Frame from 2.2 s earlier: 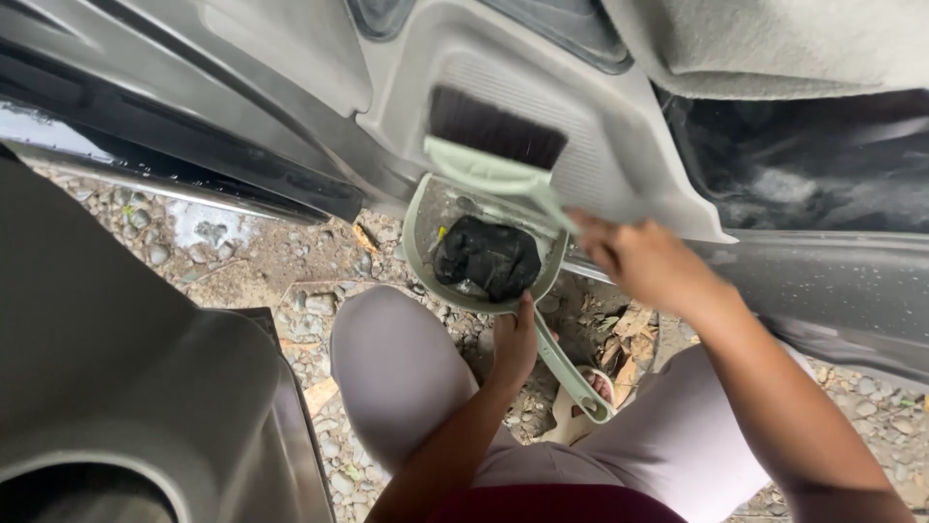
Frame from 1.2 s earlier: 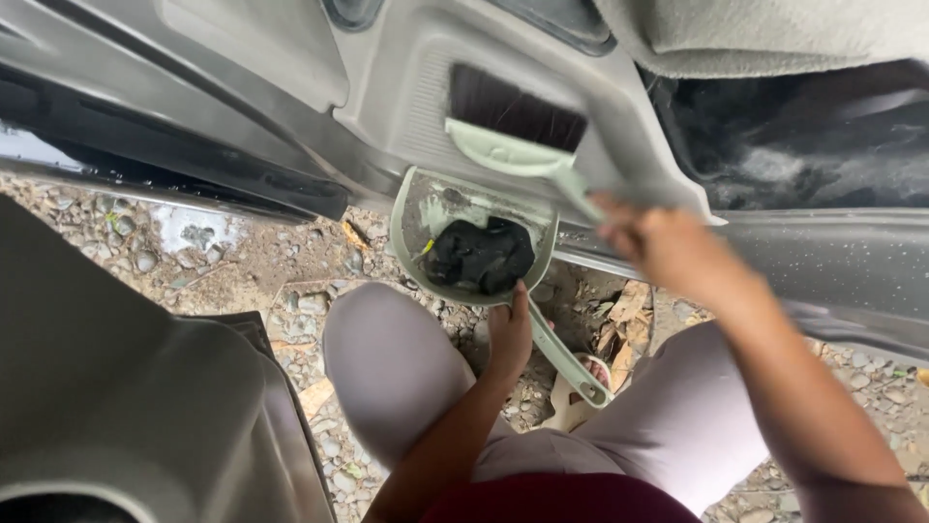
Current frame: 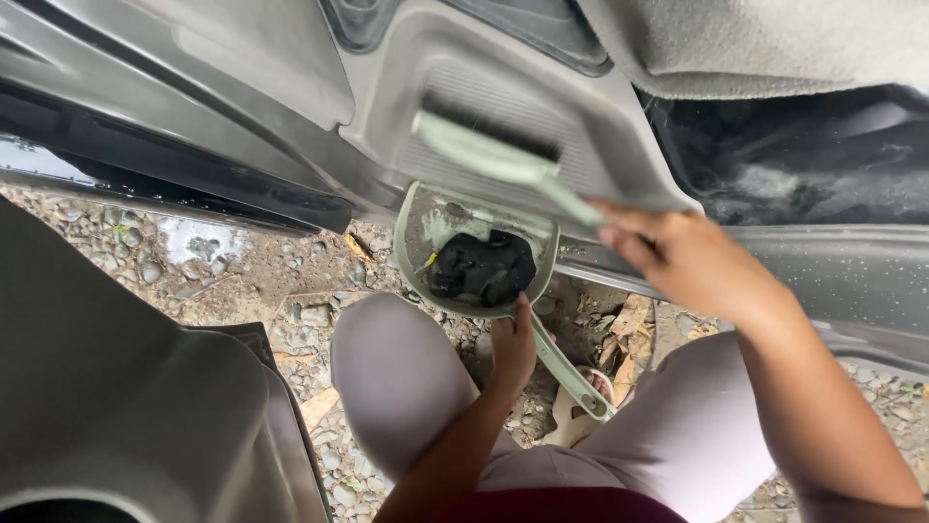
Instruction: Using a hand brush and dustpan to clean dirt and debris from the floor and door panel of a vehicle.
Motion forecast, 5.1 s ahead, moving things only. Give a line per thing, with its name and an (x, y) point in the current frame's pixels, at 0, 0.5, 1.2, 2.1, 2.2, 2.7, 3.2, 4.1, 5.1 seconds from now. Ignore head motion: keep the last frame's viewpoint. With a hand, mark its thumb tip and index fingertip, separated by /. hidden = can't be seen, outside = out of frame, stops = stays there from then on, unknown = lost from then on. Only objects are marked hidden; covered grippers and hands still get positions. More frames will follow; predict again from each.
pale green hand brush: (501, 157) (481, 228) (496, 186) (490, 138) (500, 153) (473, 182) (467, 180) (539, 167) (549, 209)
right hand: (609, 244)/(579, 205) (600, 288)/(566, 265) (636, 294)/(593, 233) (577, 199)/(549, 172) (606, 215)/(573, 186) (583, 260)/(547, 233) (566, 246)/(520, 204) (625, 271)/(592, 238) (627, 316)/(610, 277)

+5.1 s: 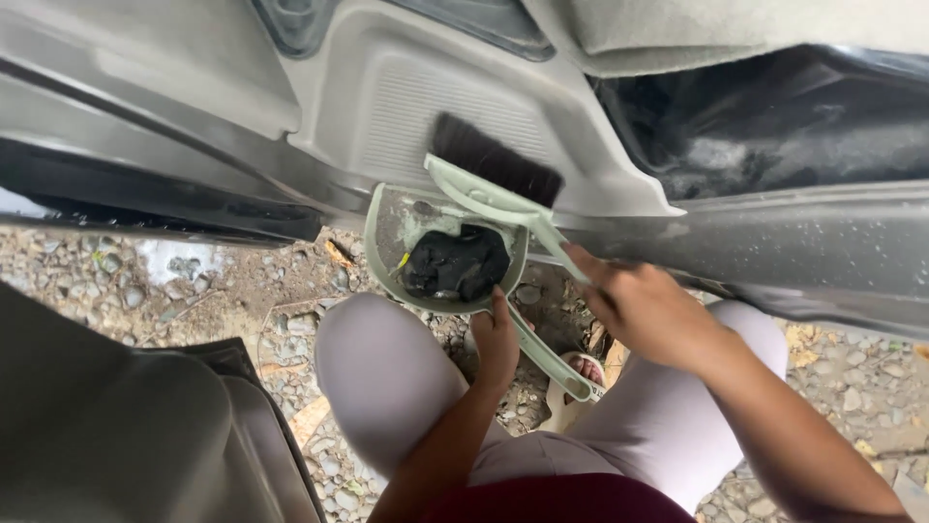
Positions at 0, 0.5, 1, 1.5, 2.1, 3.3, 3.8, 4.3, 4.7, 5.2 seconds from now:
pale green hand brush: (501, 198) (448, 135) (454, 138) (556, 116) (572, 152) (405, 265) (410, 265) (428, 267) (437, 271) (477, 267)
pale green dustpan with black debris: (450, 259) (453, 255) (471, 283) (462, 305) (442, 291) (424, 292) (427, 281) (421, 288) (417, 286) (431, 285)
left hand: (498, 296)/(520, 316) (498, 292)/(523, 317) (507, 330)/(528, 338) (508, 339)/(542, 356) (483, 324)/(519, 338) (449, 329)/(466, 342) (452, 317)/(473, 326) (444, 320)/(465, 330) (439, 323)/(459, 332) (449, 322)/(472, 335)
right hand: (585, 297)/(568, 261) (521, 210)/(508, 183) (527, 219)/(515, 188) (666, 169)/(647, 135) (688, 191)/(656, 167) (513, 320)/(488, 273) (495, 344)/(483, 310) (510, 345)/(506, 326) (521, 359)/(520, 339) (571, 360)/(560, 324)

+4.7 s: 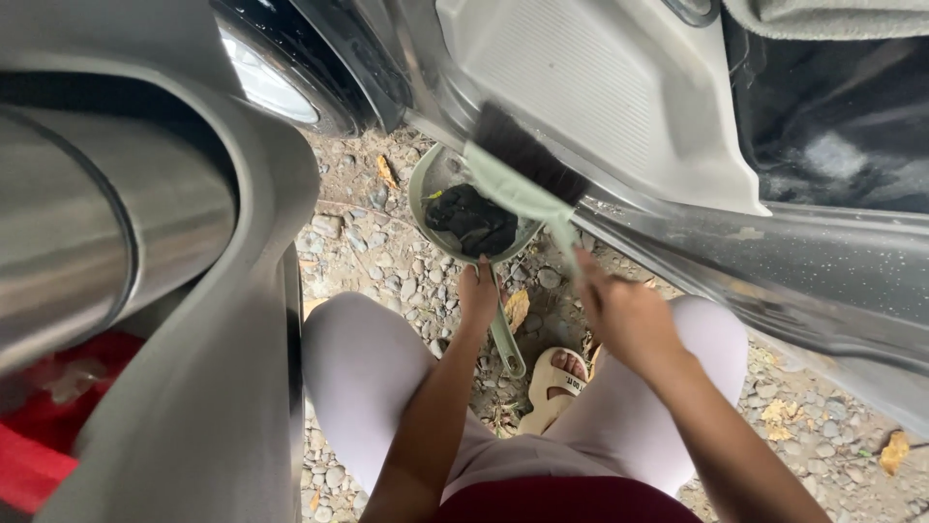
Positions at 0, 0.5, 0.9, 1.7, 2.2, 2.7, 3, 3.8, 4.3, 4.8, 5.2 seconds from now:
pale green hand brush: (525, 183) (562, 196) (538, 185) (473, 169) (461, 178) (442, 155) (437, 127) (525, 182) (574, 202) (595, 229) (565, 244)
pale green dustpan with black debris: (472, 215) (484, 221) (473, 216) (454, 215) (458, 218) (461, 218) (462, 217) (481, 216) (490, 219) (494, 227) (488, 231)
left hand: (479, 258)/(494, 274) (488, 262)/(504, 282) (480, 261)/(497, 274) (469, 258)/(484, 273) (472, 262)/(488, 277) (472, 262)/(490, 284) (475, 263)/(491, 281) (485, 261)/(499, 279) (496, 259)/(511, 283) (497, 266)/(508, 288) (503, 264)/(505, 287)
right hand: (575, 294)/(577, 277) (623, 311)/(620, 277) (617, 307)/(608, 267) (553, 260)/(539, 227) (531, 284)/(519, 249) (510, 298)/(502, 260) (493, 248)/(489, 211) (570, 294)/(570, 269) (627, 331)/(623, 293) (659, 374)/(652, 337) (638, 348)/(631, 300)

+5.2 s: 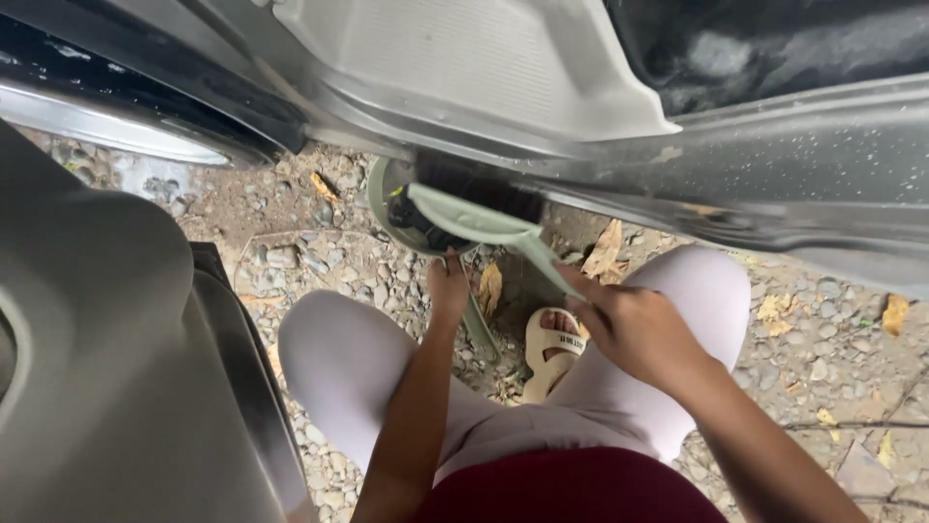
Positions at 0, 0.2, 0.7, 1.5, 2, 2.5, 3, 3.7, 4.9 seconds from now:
pale green hand brush: (488, 216) (565, 198) (561, 201) (514, 241) (486, 193) (371, 180) (361, 174) (365, 215) (468, 243)
pale green dustpan with black debris: (428, 218) (437, 204) (450, 210) (458, 213) (445, 218) (415, 216) (391, 208) (402, 196) (454, 203)
left hand: (453, 246)/(461, 268) (454, 246)/(463, 265) (461, 253)/(468, 270) (459, 257)/(473, 272) (454, 253)/(468, 272) (433, 255)/(451, 267) (411, 241)/(428, 253) (408, 242)/(426, 249) (453, 249)/(461, 264)
right hand: (585, 301)/(568, 255) (635, 298)/(625, 255) (637, 300)/(625, 256) (628, 332)/(604, 301) (580, 278)/(567, 250) (469, 239)/(447, 213) (448, 260)/(438, 227) (444, 293)/(432, 265) (545, 334)/(535, 287)

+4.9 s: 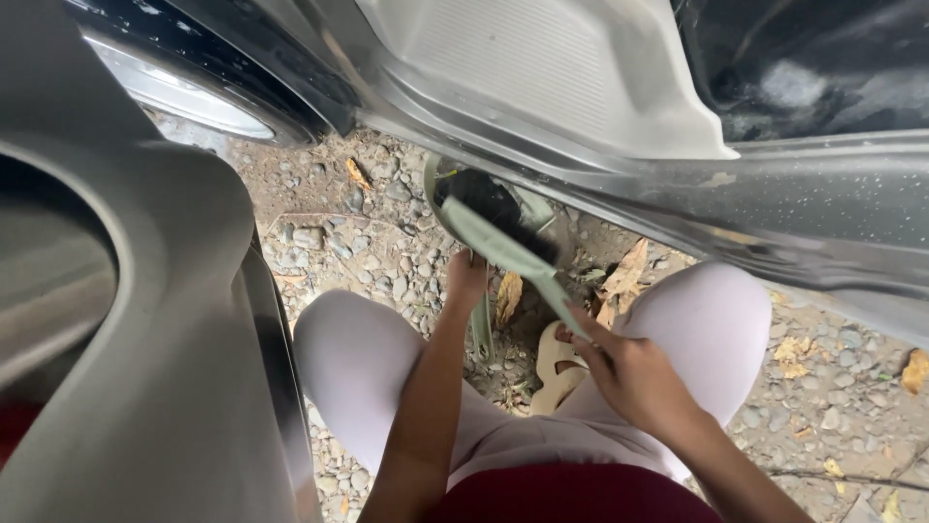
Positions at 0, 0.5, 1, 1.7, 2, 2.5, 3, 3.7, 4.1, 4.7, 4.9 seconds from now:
pale green hand brush: (508, 245) (549, 239) (499, 234) (404, 174) (390, 204) (457, 192) (503, 206) (521, 229) (601, 204) (452, 176) (528, 186)
pale green dustpan with black debris: (486, 208) (468, 206) (470, 205) (445, 202) (443, 194) (434, 197) (455, 201) (461, 201) (473, 199) (470, 208) (468, 200)
left hand: (479, 253)/(486, 268) (470, 251)/(483, 266) (467, 248)/(480, 260) (452, 243)/(466, 256) (448, 243)/(461, 254) (444, 237)/(459, 252) (460, 240)/(474, 255) (466, 244)/(477, 258) stops
right hand: (576, 345)/(569, 298) (613, 348)/(606, 321) (577, 327)/(566, 297) (469, 247)/(461, 223) (461, 270)/(451, 242) (532, 294)/(526, 265) (573, 311)/(571, 285) (572, 320)/(567, 294) (670, 320)/(668, 269) (523, 266)/(516, 234) (602, 310)/(597, 275)

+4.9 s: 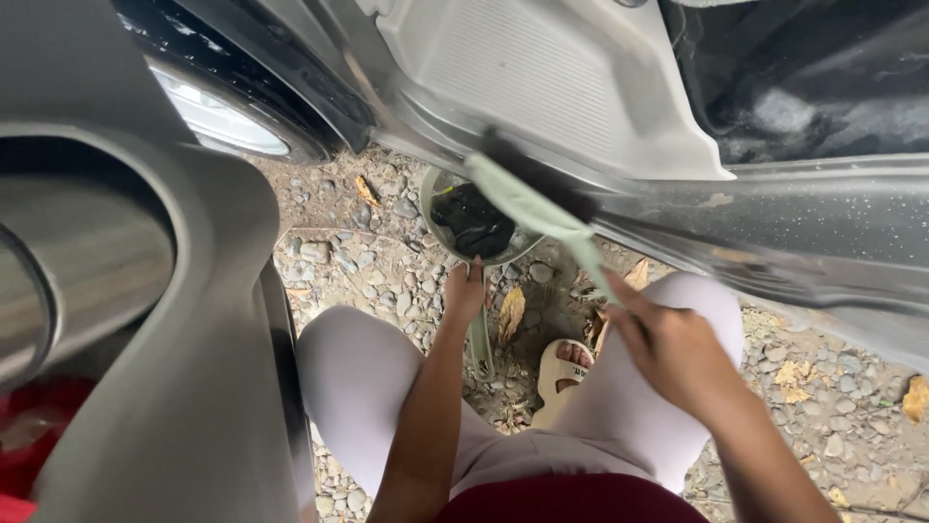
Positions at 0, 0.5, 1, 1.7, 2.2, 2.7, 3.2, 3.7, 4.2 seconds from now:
pale green hand brush: (537, 202) (437, 180) (461, 193) (433, 165) (468, 195) (564, 210) (574, 214) (458, 204) (458, 151)
pale green dustpan with black debris: (475, 218) (474, 224) (466, 226) (457, 220) (474, 228) (492, 229) (496, 228) (487, 233) (478, 225)
left hand: (473, 261)/(486, 276) (471, 261)/(485, 275) (465, 261)/(469, 264) (462, 260)/(475, 273) (470, 260)/(485, 281) (486, 268)/(493, 283) (488, 270)/(490, 277) stops
right hand: (611, 321)/(604, 287) (499, 262)/(489, 236) (518, 271)/(506, 241) (492, 245)/(480, 217) (530, 261)/(518, 242) (626, 309)/(616, 279) (642, 314)/(636, 291) (535, 279)/(515, 249) (512, 231)/(504, 203)

